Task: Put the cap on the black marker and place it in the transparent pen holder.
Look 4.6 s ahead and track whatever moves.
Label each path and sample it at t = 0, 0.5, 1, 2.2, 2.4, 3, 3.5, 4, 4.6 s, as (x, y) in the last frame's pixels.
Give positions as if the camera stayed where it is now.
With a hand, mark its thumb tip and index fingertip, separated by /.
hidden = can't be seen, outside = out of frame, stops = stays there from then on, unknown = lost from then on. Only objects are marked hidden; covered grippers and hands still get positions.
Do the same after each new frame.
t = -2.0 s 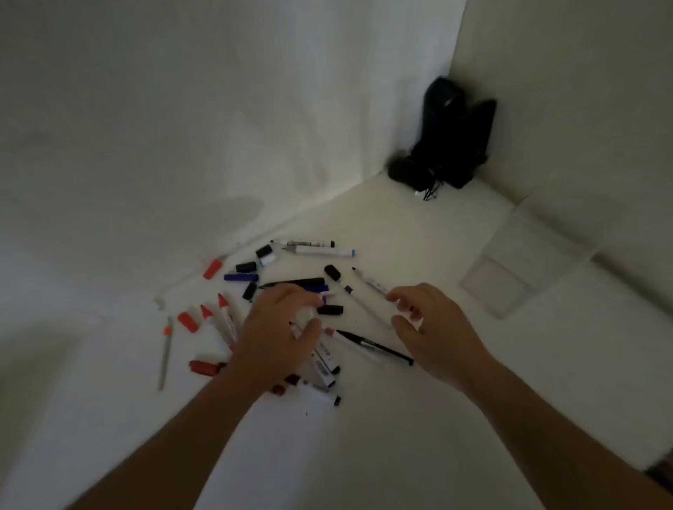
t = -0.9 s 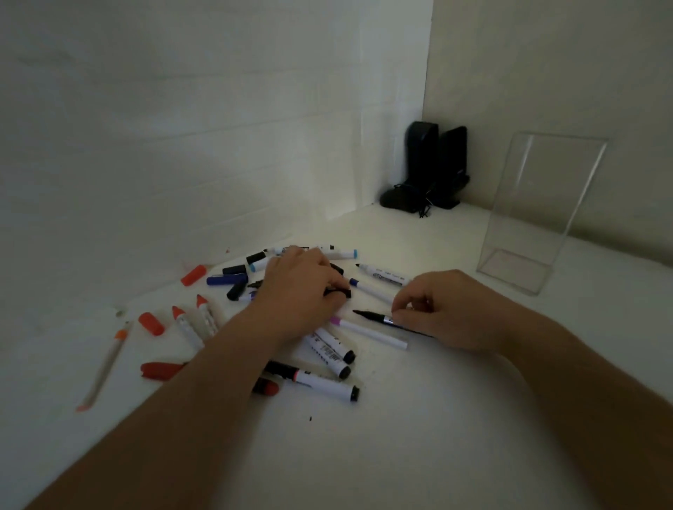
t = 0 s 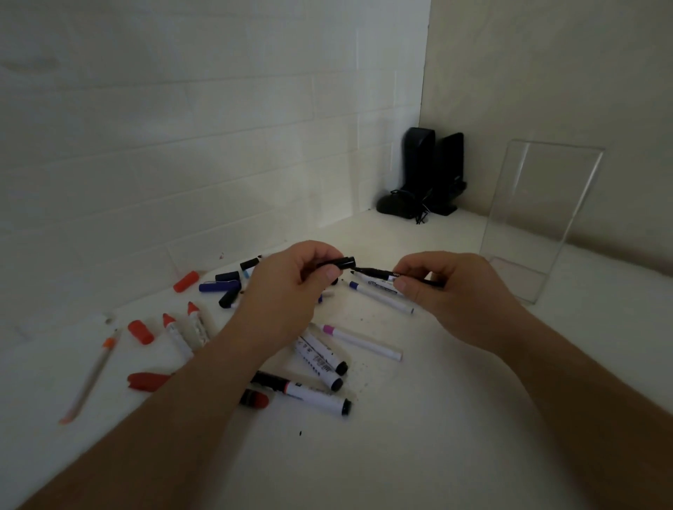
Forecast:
slim black marker: (397, 278) (399, 285) (401, 281) (485, 226) (487, 229) (476, 220) (603, 159) (510, 267) hidden
slim black marker cap: (338, 263) (352, 281) (360, 275) (485, 218) (486, 222) (478, 210) (664, 89) (516, 241) hidden
transparent lidded pen holder: (539, 221) (539, 221) (539, 221) (537, 208) (541, 206) (542, 222) (593, 211) (540, 229) (554, 217)
left hand: (332, 266)/(342, 256) (349, 277)/(363, 271) (361, 272)/(373, 265) (596, 248)/(491, 207) (587, 251)/(497, 208) (518, 218)/(508, 200) (585, 147)/(589, 118) (548, 300)/(509, 216) (390, 268)/(418, 242)
right hand: (396, 279)/(396, 285) (392, 287)/(391, 286) (389, 280)/(391, 284) (613, 94)/(586, 123) (645, 31)/(574, 137) (631, 101)/(588, 153) (671, 73)/outside (541, 206)/(529, 213) (541, 248)/(518, 213)

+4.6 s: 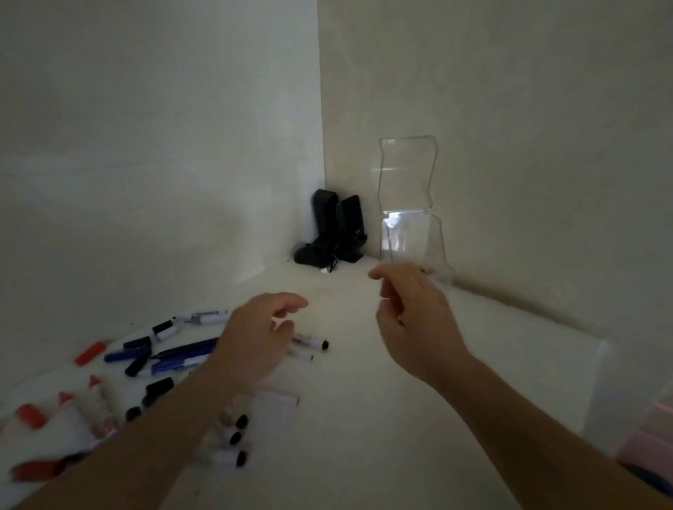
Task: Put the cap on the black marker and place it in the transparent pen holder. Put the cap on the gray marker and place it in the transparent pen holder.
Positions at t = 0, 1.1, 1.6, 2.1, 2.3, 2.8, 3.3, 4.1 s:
gray-white marker with black tip: (304, 340) (291, 317) (270, 327) (265, 341) (263, 345) (263, 336) (279, 335) (390, 306)
short black marker cap: hidden (244, 331) (211, 333) (215, 334) (224, 340) (236, 335) (253, 331) (402, 256)
left hand: (286, 323)/(306, 300) (245, 327)/(253, 325) (215, 338)/(219, 318) (218, 340)/(224, 319) (229, 345)/(237, 326) (228, 317)/(231, 343) (250, 328)/(258, 323) (299, 379)/(313, 347)
right hand: (389, 302)/(370, 277) (307, 315)/(305, 322) (276, 325)/(280, 328) (270, 340)/(272, 338) (269, 346)/(269, 343) (265, 332)/(268, 329) (269, 333)/(270, 327) (401, 264)/(393, 246)

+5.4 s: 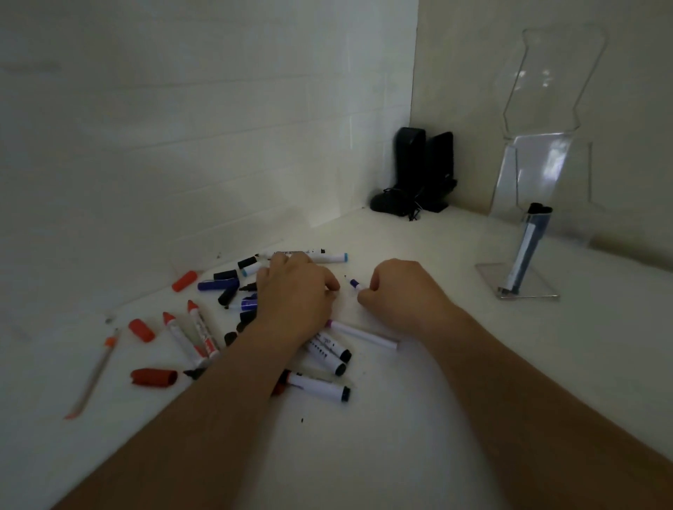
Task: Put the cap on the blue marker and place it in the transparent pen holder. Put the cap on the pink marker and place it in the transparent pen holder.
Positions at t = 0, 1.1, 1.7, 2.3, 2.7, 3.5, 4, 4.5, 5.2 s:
thin white marker with blue band: (363, 290) (361, 274) (361, 276) (366, 276) (449, 197) (479, 234) (498, 259) stops
small translucent marker cap: hidden (315, 271) (324, 275) (342, 278) (443, 195) hidden hidden hidden hidden
thin white marker with pink band: (362, 333) (362, 333) (362, 333) (362, 333) (362, 333) (362, 333) (362, 333) (350, 322) (363, 288)
left hand: (334, 285)/(337, 282) (311, 273)/(320, 264) (321, 268)/(330, 271) (345, 282)/(341, 277) (382, 290)/(409, 246) (315, 278)/(339, 274) (305, 287)/(320, 290) (295, 299)/(318, 291) (299, 273)/(312, 267)
right hand: (365, 290)/(381, 300) (365, 272)/(352, 269) (354, 274)/(350, 270) (350, 269)/(350, 267) (452, 204)/(448, 215) (567, 180)/(530, 167) (330, 313)/(342, 310) (340, 318)/(350, 321) (356, 284)/(356, 285)

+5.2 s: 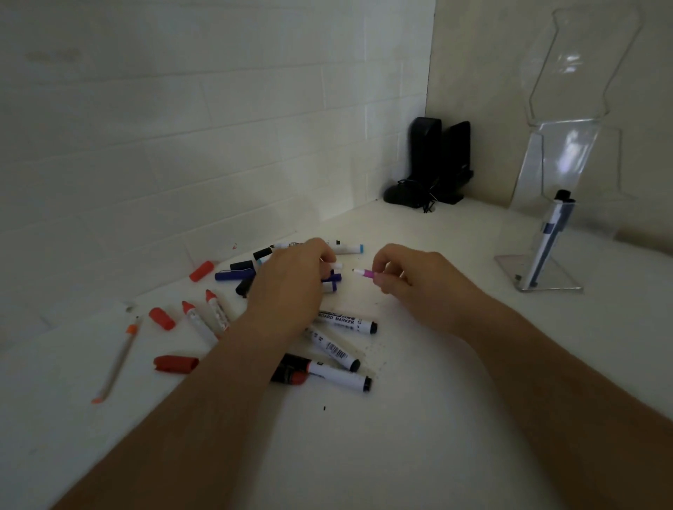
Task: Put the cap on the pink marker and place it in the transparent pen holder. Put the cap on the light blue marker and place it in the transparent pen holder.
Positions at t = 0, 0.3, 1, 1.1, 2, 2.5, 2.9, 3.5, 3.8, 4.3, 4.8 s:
thin white marker with pink band: (384, 278) (388, 271) (387, 268) (387, 264) (387, 261) (570, 180) (544, 249) stops
small translucent marker cap: (332, 265) (341, 265) (354, 268) (355, 267) (370, 256) (584, 134) (571, 168) (554, 210) stops
white marker with light blue end: (331, 249) (331, 249) (331, 249) (331, 249) (331, 249) (331, 249) (331, 249) (331, 249) (331, 249) (322, 242) (363, 261)
left hand: (317, 263)/(330, 257) (329, 254)/(337, 252) (349, 264)/(352, 259) (350, 264)/(354, 261) (358, 257)/(373, 252) (417, 296)/(437, 285) (409, 293)/(426, 285) (315, 256)/(321, 258) (258, 249)/(268, 228) (247, 262)/(260, 243) (270, 248)/(275, 238)
right hand: (375, 274)/(375, 276) (375, 267)/(375, 266) (376, 265)/(376, 264) (375, 263)/(375, 263) (374, 258)/(373, 257) (577, 150)/(580, 139) (564, 192)/(556, 219) (372, 252)/(363, 226) (318, 244)/(318, 228) (329, 241)/(332, 239) (363, 260)/(360, 260)

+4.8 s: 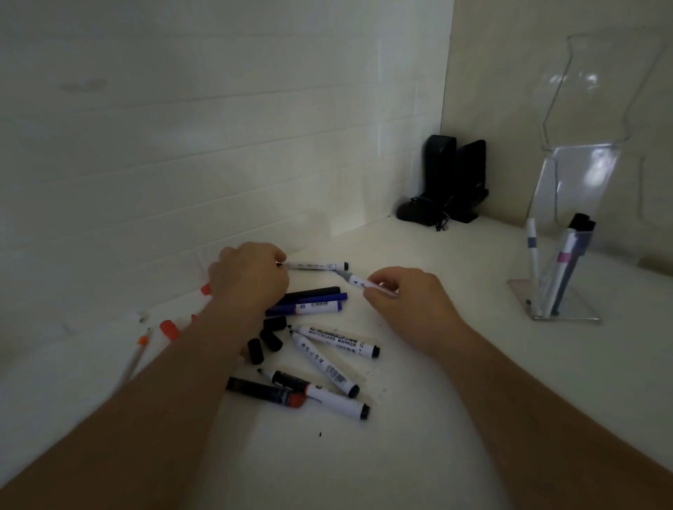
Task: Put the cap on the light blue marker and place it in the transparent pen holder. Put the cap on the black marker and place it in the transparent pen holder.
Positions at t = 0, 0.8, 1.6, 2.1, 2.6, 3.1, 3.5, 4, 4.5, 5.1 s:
white marker with light blue end: (367, 284) (366, 291) (349, 297) (349, 303) (332, 287) (366, 292) (615, 165) (567, 255) (557, 262) (557, 262)
white cap with light blue end: (282, 277) (299, 280) (320, 290) (319, 296) (293, 278) (352, 287) (657, 113) (578, 212) (568, 222) (568, 222)
white whiteboard marker with black end: (336, 340) (336, 340) (336, 340) (336, 340) (336, 340) (336, 340) (336, 340) (336, 340) (336, 340) (321, 335)
left hand: (278, 265)/(284, 255) (306, 280)/(310, 272) (326, 291)/(331, 281) (331, 296)/(336, 290) (293, 269)/(301, 273) (346, 282)/(363, 269) (406, 349)/(426, 320) (377, 329)/(398, 316) (266, 303)/(288, 292) (282, 312)/(281, 307)
right hand: (369, 281)/(366, 280) (362, 289)/(363, 281) (353, 294)/(352, 280) (348, 299)/(349, 291) (373, 293)/(368, 274) (354, 291)/(371, 298) (631, 136)/(636, 115) (615, 219)/(575, 198) (333, 319)/(327, 312) (325, 324)/(330, 334)

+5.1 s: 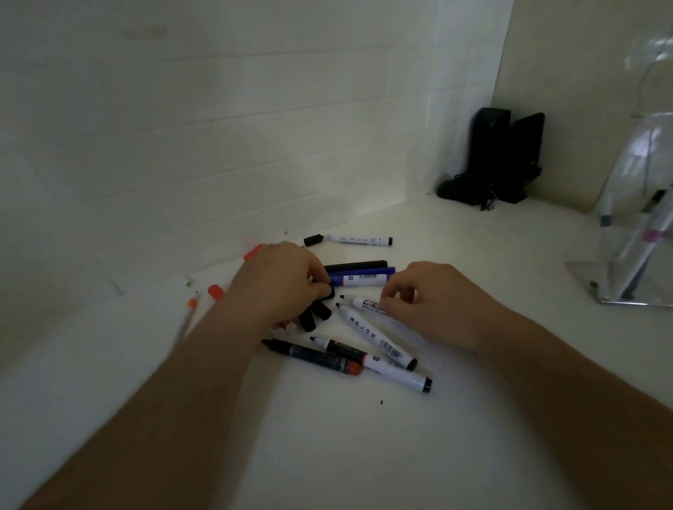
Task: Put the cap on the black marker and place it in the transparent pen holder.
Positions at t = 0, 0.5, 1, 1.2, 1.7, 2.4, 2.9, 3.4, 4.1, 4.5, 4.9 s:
white whiteboard marker with black end: (373, 307) (389, 280) (405, 264) (403, 268) (415, 264) (456, 263) (558, 256) (648, 250) stops
black whiteboard marker cap: (325, 292) (337, 273) (351, 252) (361, 260) (375, 259) (419, 258) outside (668, 198) stops
white whiteboard marker with black end: (376, 336) (376, 336) (376, 336) (376, 336) (376, 336) (376, 336) hidden hidden (376, 337) (388, 298) (389, 292)
black whiteboard marker cap: hidden hidden hidden hidden hidden hidden (304, 315) (304, 315) (304, 315) (322, 296) (339, 278)
left hand: (332, 282)/(329, 278) (324, 260)/(330, 258) (346, 253)/(358, 238) (361, 261)/(368, 246) (371, 253)/(375, 252) (408, 255)/(411, 251) (469, 319)/(500, 298) (475, 318)/(502, 300) (318, 288)/(324, 286) (319, 281)/(332, 287) (330, 271)/(339, 270)
right hand: (379, 296)/(383, 307) (393, 278)/(390, 283) (407, 264)/(394, 256) (398, 268)/(390, 257) (393, 262)/(392, 257) (425, 262)/(434, 275) outside outside/(656, 196) (348, 314)/(365, 308) (373, 287)/(393, 301) (376, 288)/(377, 282)

